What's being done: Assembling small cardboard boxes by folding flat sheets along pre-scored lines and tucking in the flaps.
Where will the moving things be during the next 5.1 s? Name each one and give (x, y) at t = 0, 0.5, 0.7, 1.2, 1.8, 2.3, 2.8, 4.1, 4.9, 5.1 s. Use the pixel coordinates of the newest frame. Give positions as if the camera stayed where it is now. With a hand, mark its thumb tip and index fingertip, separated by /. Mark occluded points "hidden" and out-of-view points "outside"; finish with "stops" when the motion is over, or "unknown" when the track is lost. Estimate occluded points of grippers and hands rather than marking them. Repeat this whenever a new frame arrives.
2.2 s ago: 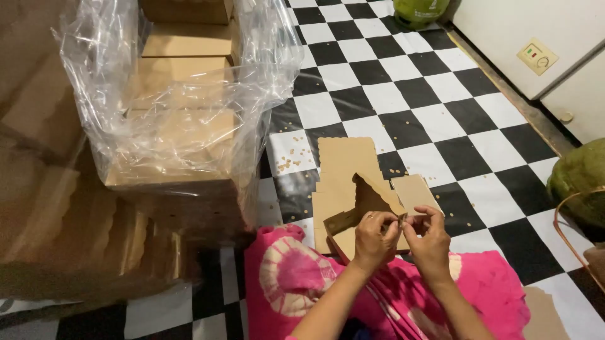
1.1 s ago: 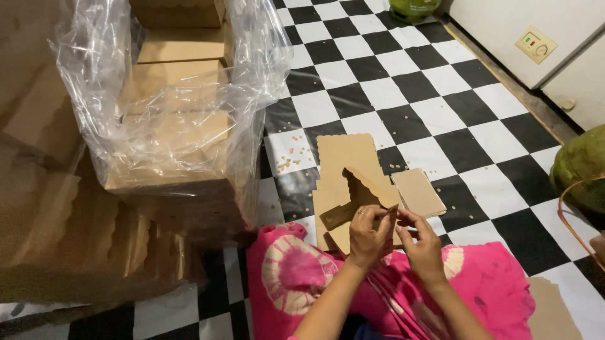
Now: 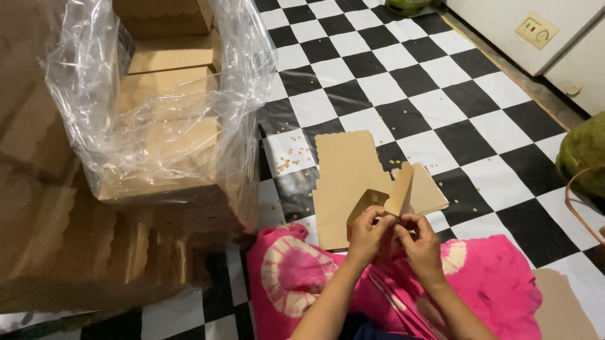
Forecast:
small brown cardboard box with scalloped lid: (383, 206) (401, 245) (394, 243) (356, 186) (350, 209) (347, 210) (347, 209) (343, 207) (344, 215) (348, 216)
left hand: (391, 217)/(390, 222) (363, 227)/(360, 228) (351, 209)/(349, 191) (369, 221)/(364, 217) (380, 231)/(378, 231) (380, 230)/(378, 229) (381, 228)/(371, 216) (379, 226)/(365, 215) (383, 228)/(371, 215) (385, 227)/(372, 215)
right hand: (397, 227)/(402, 220) (432, 236)/(417, 222) (418, 234)/(414, 220) (376, 216)/(379, 215) (388, 232)/(387, 214) (387, 230)/(383, 220) (389, 222)/(383, 211) (386, 224)/(383, 212) (390, 226)/(386, 211) (392, 225)/(388, 208)

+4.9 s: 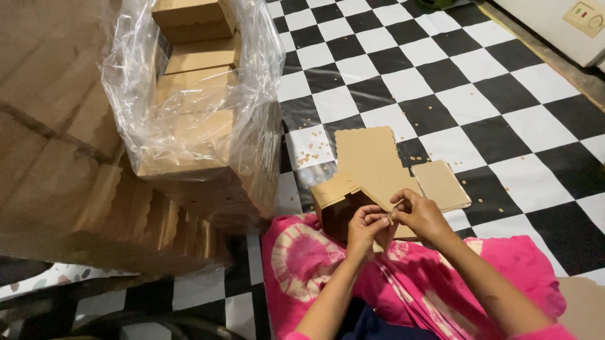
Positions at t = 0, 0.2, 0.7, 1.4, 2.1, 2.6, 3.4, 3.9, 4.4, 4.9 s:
small brown cardboard box with scalloped lid: (350, 206) (354, 207) (360, 197) (399, 258) (421, 318) (414, 295) (431, 198) (390, 182) (382, 183) (381, 186)
left hand: (388, 220)/(378, 208) (389, 219)/(378, 207) (393, 212)/(390, 204) (390, 218)/(390, 223) (416, 274)/(413, 268) (410, 245)/(410, 235) (412, 230)/(415, 220) (403, 210)/(402, 198) (405, 217)/(408, 204) (400, 218)/(402, 216)
right hand: (394, 218)/(391, 203) (395, 217)/(393, 201) (392, 215)/(392, 200) (410, 230)/(412, 228) (416, 263)/(413, 249) (420, 248)/(414, 228) (459, 143)/(460, 132) (424, 208)/(424, 193) (417, 208)/(418, 200) (418, 209)/(417, 205)

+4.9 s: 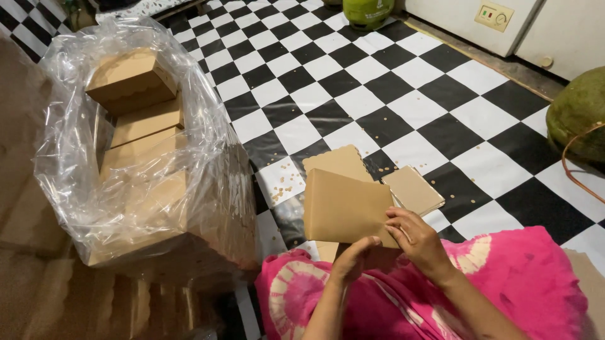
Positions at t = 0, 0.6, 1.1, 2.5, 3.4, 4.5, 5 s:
small brown cardboard box with scalloped lid: (350, 212) (355, 222) (355, 221) (340, 214) (346, 217) (337, 217) (337, 217)
thin brown paper liner sheet: (414, 190) (414, 190) (414, 190) (406, 187) (416, 198) (356, 227) (320, 224)
thin brown paper liner sheet: hidden hidden hidden (408, 191) (417, 200) (410, 207) (404, 192)
left hand: (377, 239)/(379, 237) (372, 262)/(376, 238) (377, 259)/(380, 240) (342, 218)/(337, 216) (370, 215)/(364, 200) (342, 232)/(337, 219) (308, 228)/(301, 218)
right hand: (388, 229)/(387, 224) (401, 218)/(393, 203) (396, 214)/(395, 213) (434, 186)/(435, 188) (434, 178)/(435, 180) (426, 190)/(429, 188) (414, 203)/(414, 194)

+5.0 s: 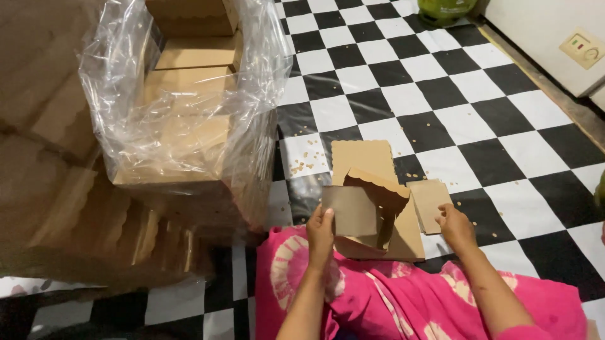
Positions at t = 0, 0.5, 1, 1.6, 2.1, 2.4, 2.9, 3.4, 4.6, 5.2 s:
small brown cardboard box with scalloped lid: (372, 212) (372, 212) (369, 208) (368, 207) (369, 206) (372, 207) (369, 208) (371, 204) (382, 234) (377, 232)
thin brown paper liner sheet: (349, 211) (373, 216) (367, 222) (365, 226) (371, 224) (369, 219) (367, 222) (368, 223) hidden hidden
left hand: (334, 211)/(328, 199) (342, 207)/(340, 205) (343, 202)/(346, 206) (341, 206)/(346, 210) (344, 218)/(342, 210) (335, 212)/(339, 210) (337, 211)/(342, 210) (353, 195)/(346, 170) (352, 224)/(340, 202) (346, 220)/(335, 217)
right hand: (438, 218)/(440, 209) (397, 229)/(398, 227) (386, 227)/(387, 226) (383, 229)/(381, 231) (346, 232)/(340, 221) (355, 229)/(360, 232) (366, 233)/(368, 233) (394, 218)/(411, 213) (395, 242)/(404, 227) (390, 236)/(399, 224)

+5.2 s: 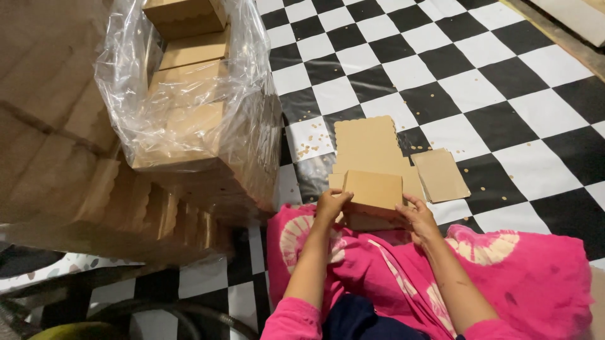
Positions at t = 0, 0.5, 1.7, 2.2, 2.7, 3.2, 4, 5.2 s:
small brown cardboard box with scalloped lid: (372, 195) (371, 193) (370, 191) (372, 188) (372, 188) (373, 181) outside (152, 42)
left hand: (351, 193)/(341, 191) (348, 195)/(345, 194) (348, 195)/(342, 194) (351, 193)/(345, 193) (354, 196)/(349, 194) (351, 178)/(348, 173) (351, 203)/(350, 189) (351, 204)/(354, 199)
right hand: (395, 205)/(405, 194) (393, 205)/(403, 192) (391, 202)/(402, 186) (394, 198)/(405, 184) (395, 197)/(405, 183) (394, 191)/(400, 184) outside unknown

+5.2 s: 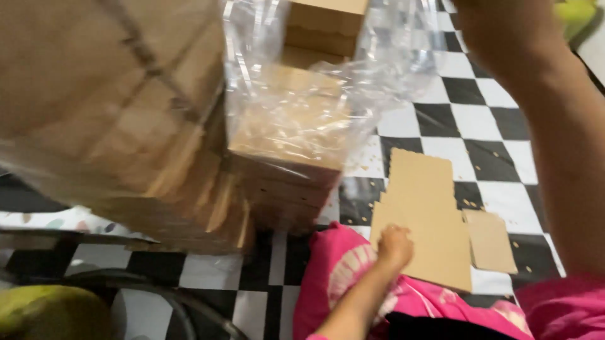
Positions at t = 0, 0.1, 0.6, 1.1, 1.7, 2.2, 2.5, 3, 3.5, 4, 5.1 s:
flat die-cut cardboard box blank: (422, 219) (422, 219) (411, 212) (419, 214) (454, 196) (427, 200) (426, 209) (424, 209) (429, 209) (436, 206) (437, 198)
left hand: (408, 239)/(410, 233) (401, 234)/(401, 230) (371, 230)/(366, 225) (374, 224)/(370, 222) (399, 212)/(406, 201) (390, 230)/(379, 217) (404, 241)/(400, 234) (401, 260)/(396, 248) (399, 231)/(400, 226) (414, 229)/(402, 215) (417, 221)/(392, 195)

